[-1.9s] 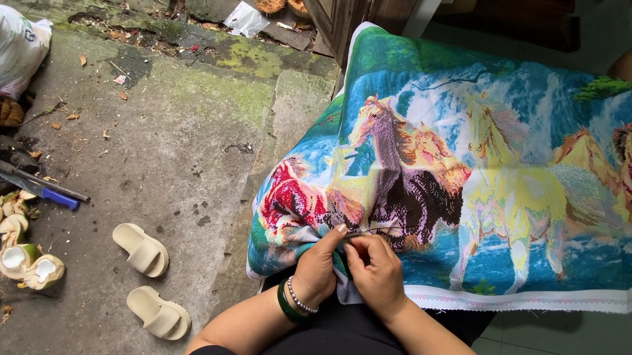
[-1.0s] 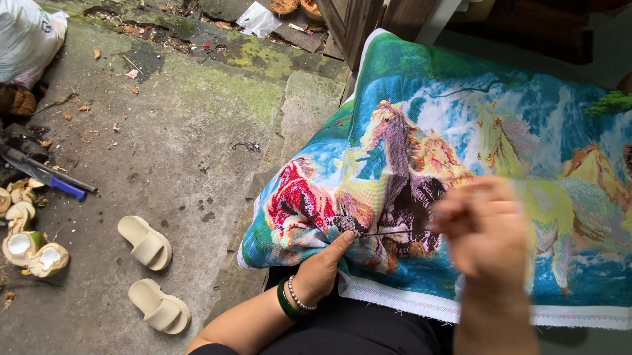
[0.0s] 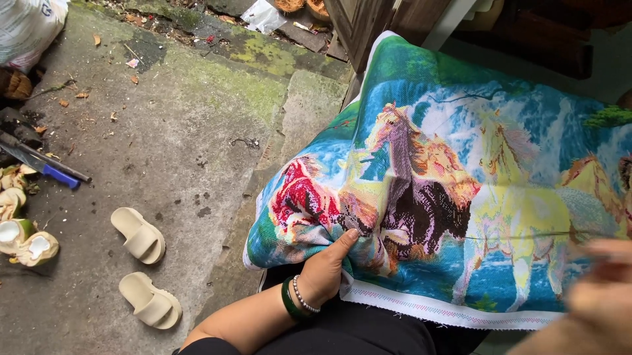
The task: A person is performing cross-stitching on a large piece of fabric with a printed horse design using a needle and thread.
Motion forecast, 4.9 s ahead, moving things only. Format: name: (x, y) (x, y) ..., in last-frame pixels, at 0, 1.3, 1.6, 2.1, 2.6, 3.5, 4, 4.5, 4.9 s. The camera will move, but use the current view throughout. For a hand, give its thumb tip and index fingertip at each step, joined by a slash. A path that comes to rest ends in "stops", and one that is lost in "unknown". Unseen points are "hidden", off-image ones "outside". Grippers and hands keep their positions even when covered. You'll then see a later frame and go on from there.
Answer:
needle with dark thread: (553, 236) (364, 240) stops
right hand: (591, 262)/(588, 243) (359, 249)/(359, 250) (357, 248)/(357, 249) (357, 247)/(358, 247) (354, 254)/(355, 256) (355, 251)/(355, 252) (355, 247)/(357, 248) stops

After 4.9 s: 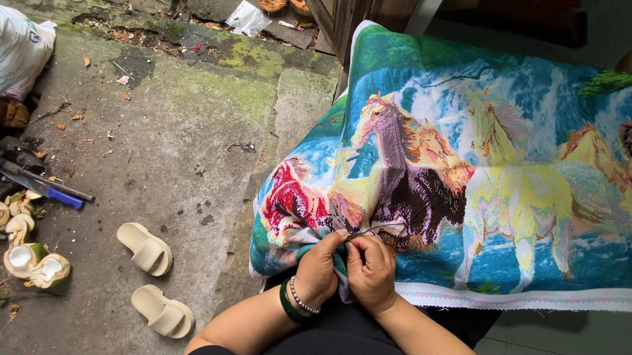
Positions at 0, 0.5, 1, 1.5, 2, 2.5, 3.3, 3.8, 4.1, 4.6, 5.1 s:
needle with dark thread: (354, 235) (355, 233) (355, 233) (354, 232) (352, 232) (353, 232) (427, 239) (478, 244) (359, 242) stops
left hand: (345, 232)/(346, 231) (345, 230)/(344, 234) (343, 231)/(343, 234) (343, 230)/(344, 231) (343, 231)/(342, 234) (343, 230)/(348, 231) (345, 230)/(350, 238) (345, 228)/(350, 232) (347, 235)/(358, 250) (347, 235)/(358, 246) (346, 237)/(353, 248)
right hand: (353, 244)/(353, 244) (353, 244)/(353, 244) (351, 243)/(351, 243) (351, 243)/(352, 243) (350, 242)/(351, 242) (350, 245)/(366, 226) unknown

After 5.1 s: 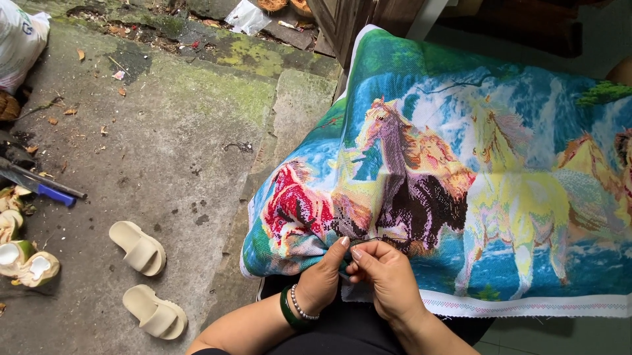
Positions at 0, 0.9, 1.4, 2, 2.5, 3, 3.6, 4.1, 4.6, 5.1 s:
left hand: (345, 240)/(352, 251) (344, 238)/(352, 238) (344, 240)/(351, 249) (345, 234)/(352, 231) stops

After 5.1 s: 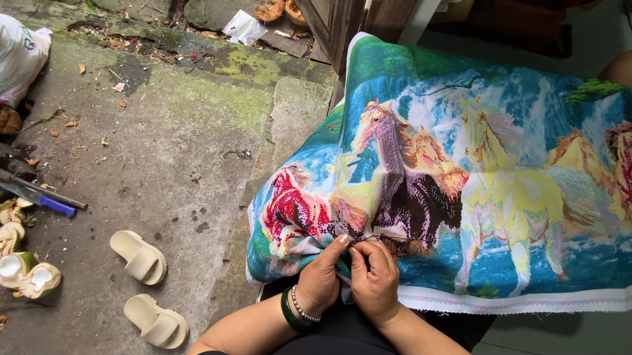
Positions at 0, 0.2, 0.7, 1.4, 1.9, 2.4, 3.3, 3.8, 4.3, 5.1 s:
needle with dark thread: (355, 240) (355, 240) (355, 240) (356, 241) (355, 241) (355, 241) (349, 232) (429, 226) (529, 218) (360, 245)
right hand: (355, 249)/(355, 249) (355, 249)/(354, 250) (355, 249)/(356, 249) (355, 249)/(356, 250) (354, 249)/(355, 250) (354, 249)/(356, 251) (357, 238)/(351, 234) unknown

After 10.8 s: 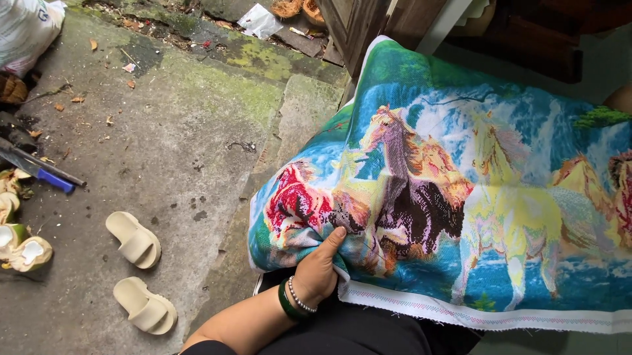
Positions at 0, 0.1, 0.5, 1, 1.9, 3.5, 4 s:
needle with dark thread: hidden (467, 307) (364, 242) (362, 243) (358, 236) (485, 188) (556, 181)
left hand: (338, 228)/(350, 224) (340, 229)/(353, 226) (347, 235)/(366, 229) (347, 235)/(364, 228) (346, 232)/(357, 226) (346, 239)/(349, 235) (347, 237)/(353, 224)

